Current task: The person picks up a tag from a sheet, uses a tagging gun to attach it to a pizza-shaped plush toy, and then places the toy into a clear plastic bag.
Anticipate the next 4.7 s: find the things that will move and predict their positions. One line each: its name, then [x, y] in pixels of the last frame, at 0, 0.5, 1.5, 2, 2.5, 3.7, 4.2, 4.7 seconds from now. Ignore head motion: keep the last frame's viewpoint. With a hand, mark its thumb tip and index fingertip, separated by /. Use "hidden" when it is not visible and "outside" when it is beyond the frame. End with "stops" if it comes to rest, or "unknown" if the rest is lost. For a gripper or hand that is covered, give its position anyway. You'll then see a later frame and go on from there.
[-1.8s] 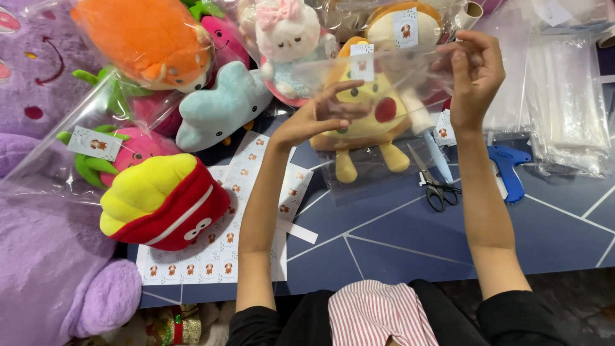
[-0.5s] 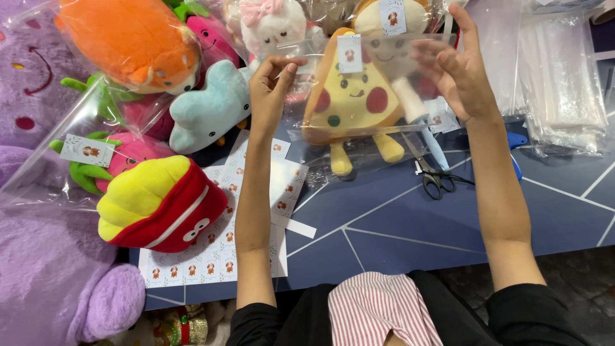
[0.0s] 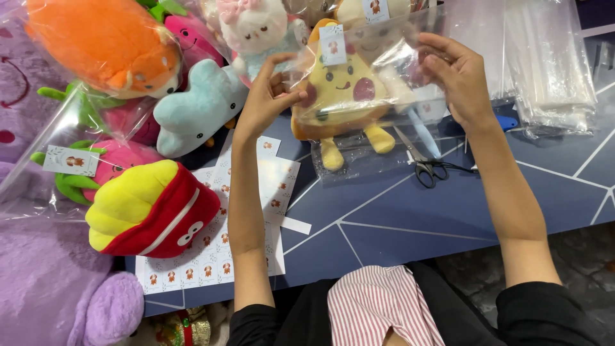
clear plastic bag: [360, 86] [365, 82] [381, 58] [371, 99] [367, 94] [579, 35] [574, 33] hidden
left hand: [308, 92]/[297, 59] [313, 100]/[305, 57] [294, 84]/[309, 56] [289, 64]/[296, 79] [288, 66]/[295, 77] [520, 24]/[500, 6] [562, 88]/[575, 54] [550, 62]/[556, 58]
right hand: [423, 59]/[420, 39] [434, 71]/[432, 54] [459, 74]/[450, 57] [448, 60]/[462, 33] [439, 105]/[469, 39] [609, 73]/outside [594, 69]/[606, 61] [602, 68]/[614, 73]

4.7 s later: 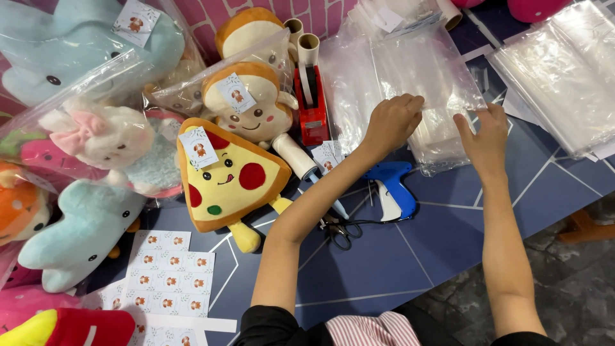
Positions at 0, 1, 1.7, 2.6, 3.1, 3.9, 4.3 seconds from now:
clear plastic bag: [428, 67] [428, 75] [435, 80] [451, 118] [499, 124] [452, 103] [347, 110]
left hand: [416, 110]/[419, 107] [432, 108]/[430, 109] [425, 108]/[423, 111] [431, 132]/[428, 114] [427, 138]/[423, 117] [411, 121]/[412, 101] [319, 137]/[300, 106]
right hand: [457, 112]/[472, 112] [460, 108]/[461, 105] [479, 109]/[481, 109] [471, 150]/[483, 138] [513, 137]/[528, 138] [458, 132]/[477, 133] [377, 142]/[374, 138]

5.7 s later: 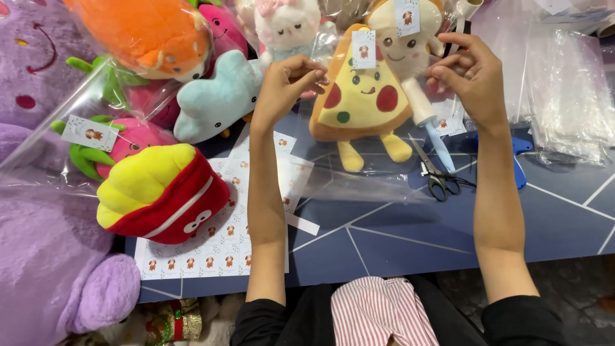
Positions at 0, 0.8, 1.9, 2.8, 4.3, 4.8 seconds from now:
clear plastic bag: [365, 135] [355, 98] [386, 94] [417, 115] [366, 138] [360, 142]
left hand: [323, 71]/[325, 74] [277, 36]/[277, 30] [325, 70]/[351, 34] [345, 117]/[367, 92] [301, 80]/[322, 80] [298, 88]/[308, 83]
right hand: [431, 70]/[439, 41] [427, 66]/[431, 42] [454, 62]/[443, 45] [486, 31]/[498, 63] [425, 88]/[412, 81] [411, 109]/[408, 117]

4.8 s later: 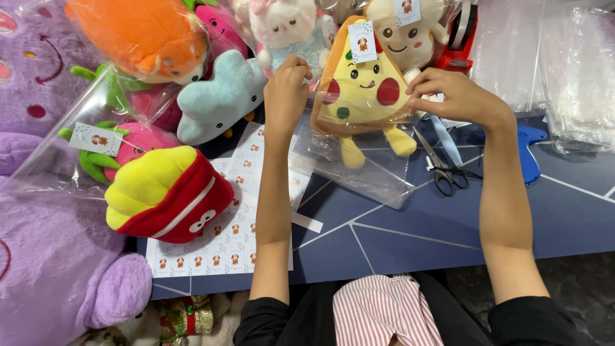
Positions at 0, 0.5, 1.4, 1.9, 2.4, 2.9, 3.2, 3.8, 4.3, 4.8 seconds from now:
pizza-shaped plush toy: [360, 86] [360, 86] [360, 86] [360, 90] [435, 19] [423, 14] [401, 31] [387, 47] [397, 39] [391, 38]
clear plastic bag: [357, 139] [363, 141] [353, 148] [331, 157] [341, 148] [360, 145] [361, 146] [363, 139] [357, 131] [359, 130]
left hand: [294, 87]/[304, 82] [318, 104]/[332, 80] [288, 103]/[312, 95] [276, 103]/[297, 93] [291, 92]/[311, 81] [321, 86]/[335, 84] [304, 97]/[307, 103] [322, 84]/[329, 90] [329, 99]/[339, 73] [325, 92]/[340, 67]
right hand: [409, 103]/[406, 111] [433, 89]/[409, 80] [392, 73]/[388, 61] [380, 87]/[386, 68] [470, 28]/[510, 4] [458, 31]/outside [432, 44]/[471, 7] [420, 53]/[441, 29] [433, 51]/[467, 33] [426, 52]/[461, 31]

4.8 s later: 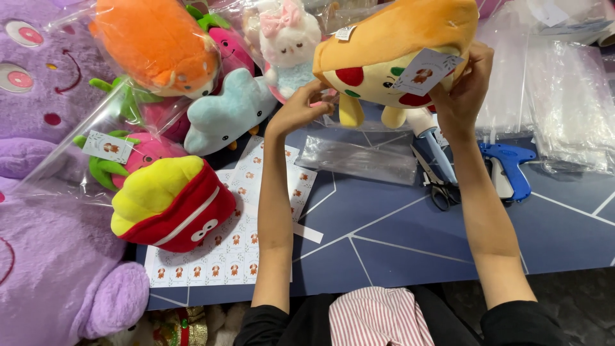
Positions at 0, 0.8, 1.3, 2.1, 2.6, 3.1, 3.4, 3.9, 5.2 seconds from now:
pizza-shaped plush toy: [392, 60] [382, 66] [385, 76] [393, 76] [381, 72] [337, 51] stops
clear plastic bag: [360, 144] [359, 148] [354, 142] [353, 149] [350, 151] [340, 134] [337, 131] [349, 139] [337, 126]
left hand: [329, 108]/[343, 85] [331, 103]/[342, 91] [337, 115]/[338, 87] [345, 117]/[350, 84] [351, 109]/[344, 66] [314, 86]/[298, 54] [313, 87]/[301, 57] [322, 94]/[314, 65] [324, 83]/[302, 53]
right hand: [423, 73]/[454, 56] [407, 78]/[437, 56] [416, 78]/[433, 57] [426, 74]/[442, 54] [410, 74]/[426, 54] [400, 91]/[398, 77] [395, 91]/[404, 93] [410, 78]/[407, 77] [373, 86]/[377, 91]

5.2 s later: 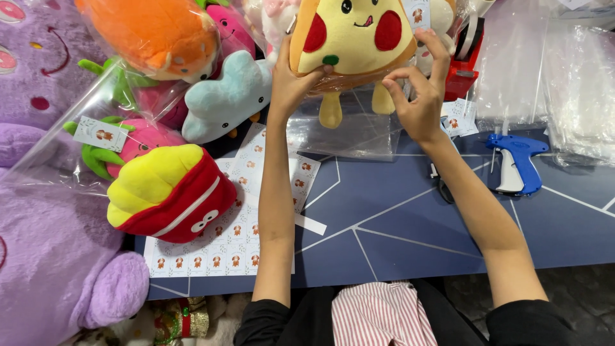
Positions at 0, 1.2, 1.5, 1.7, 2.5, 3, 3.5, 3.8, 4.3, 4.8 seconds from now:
pizza-shaped plush toy: [351, 34] [345, 32] [346, 27] [344, 30] [355, 41] [349, 39] [357, 42] [364, 48] [375, 40] [381, 40]
clear plastic bag: [344, 117] [347, 123] [350, 129] [350, 131] [359, 131] [361, 125] [365, 130] [366, 132] [376, 121] [379, 118]
left hand: [331, 70]/[308, 37] [320, 65]/[297, 30] [315, 58]/[301, 28] [313, 61]/[306, 35] [324, 62]/[316, 25] [317, 54]/[320, 39] [323, 58]/[325, 39] [332, 69]/[326, 37] [328, 67]/[320, 33] [331, 62]/[329, 64]
right hand: [384, 74]/[388, 80] [406, 64]/[410, 78] [415, 62]/[416, 78] [415, 66]/[413, 77] [420, 53]/[416, 65] [419, 49]/[415, 64] [424, 44]/[411, 60] [429, 38]/[420, 55] [440, 37]/[439, 48] [447, 38]/[431, 41]

